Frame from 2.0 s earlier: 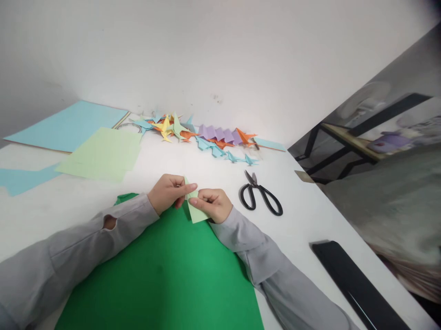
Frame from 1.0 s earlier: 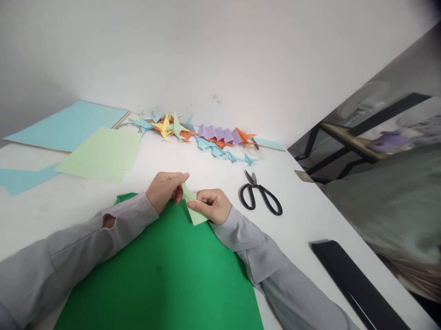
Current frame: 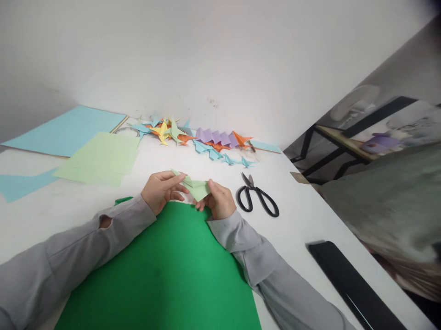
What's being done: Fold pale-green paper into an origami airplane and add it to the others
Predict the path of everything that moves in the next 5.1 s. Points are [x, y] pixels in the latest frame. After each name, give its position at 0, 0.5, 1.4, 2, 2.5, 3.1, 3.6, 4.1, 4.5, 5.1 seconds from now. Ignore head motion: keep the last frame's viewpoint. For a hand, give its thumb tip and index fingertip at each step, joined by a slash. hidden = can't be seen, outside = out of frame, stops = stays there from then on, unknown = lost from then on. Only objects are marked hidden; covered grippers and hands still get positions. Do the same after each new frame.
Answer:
folded pale-green paper airplane: [196, 188] [194, 194] [193, 197] [190, 200] stops
left hand: [188, 177]/[186, 179] [195, 188]/[192, 190] [194, 192]/[190, 189] [194, 196]/[189, 191] [194, 195]/[188, 192] [195, 196]/[190, 191] [194, 194]/[189, 190] [195, 194]/[189, 191] [193, 184]/[190, 189] [194, 188]/[190, 190]
right hand: [207, 180]/[198, 190] [198, 187]/[193, 197] [201, 184]/[198, 202] [192, 191]/[192, 200] [193, 192]/[193, 201] [195, 189]/[194, 205] [193, 190]/[190, 202] [191, 193]/[192, 204] [192, 191]/[200, 208] [187, 198]/[188, 204]

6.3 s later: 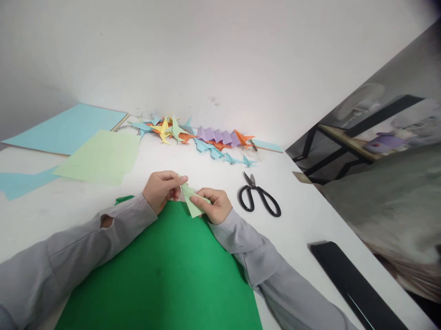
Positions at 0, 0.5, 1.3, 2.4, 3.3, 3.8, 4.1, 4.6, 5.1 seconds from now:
left hand: [191, 177]/[182, 187] [186, 171]/[183, 183] [192, 182]/[187, 182] [195, 188]/[189, 183] [188, 173]/[193, 177] [194, 182]/[196, 182] [195, 185]/[193, 187] [197, 188]/[184, 190] [198, 193]/[185, 185]
right hand: [190, 198]/[192, 205] [190, 199]/[193, 207] [197, 187]/[199, 206] [198, 188]/[197, 201] [198, 185]/[198, 195] [196, 189]/[196, 197] [197, 190]/[197, 196] [203, 189]/[200, 194] [197, 190]/[200, 190]

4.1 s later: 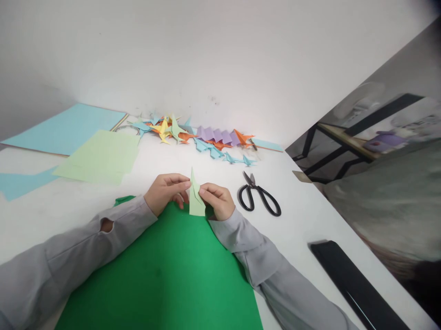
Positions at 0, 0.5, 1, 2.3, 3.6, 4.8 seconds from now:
left hand: [194, 184]/[193, 187] [197, 188]/[184, 190] [198, 193]/[184, 185] [167, 188]/[178, 187] [186, 197]/[188, 180] [188, 201]/[189, 198]
right hand: [197, 190]/[197, 195] [202, 189]/[200, 194] [196, 190]/[199, 190] [186, 204]/[189, 206] [198, 198]/[193, 196] [190, 205]/[191, 199]

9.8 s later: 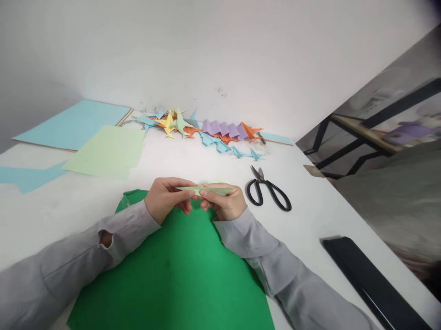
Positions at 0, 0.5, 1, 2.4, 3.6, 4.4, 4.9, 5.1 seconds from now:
left hand: [199, 193]/[197, 187] [196, 193]/[193, 189] [196, 191]/[194, 189] [199, 195]/[194, 192] [192, 188]/[199, 186] [193, 186]/[196, 183] [190, 186]/[197, 183] [187, 185]/[197, 183]

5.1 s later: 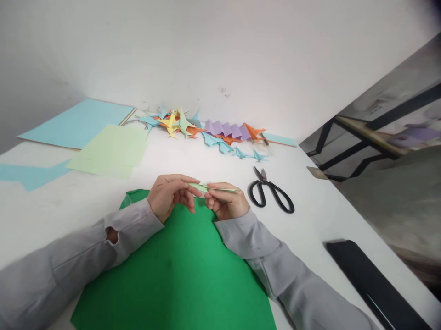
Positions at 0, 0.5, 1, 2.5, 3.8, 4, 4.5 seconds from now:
left hand: [191, 186]/[200, 183] [205, 197]/[207, 187] [204, 198]/[207, 195] [199, 192]/[202, 189] [207, 191]/[199, 203] [206, 189]/[195, 201] [204, 189]/[194, 199]
right hand: [207, 191]/[209, 185] [206, 193]/[206, 188] [206, 194]/[206, 190] [206, 194]/[206, 187] [202, 198]/[203, 191] stops

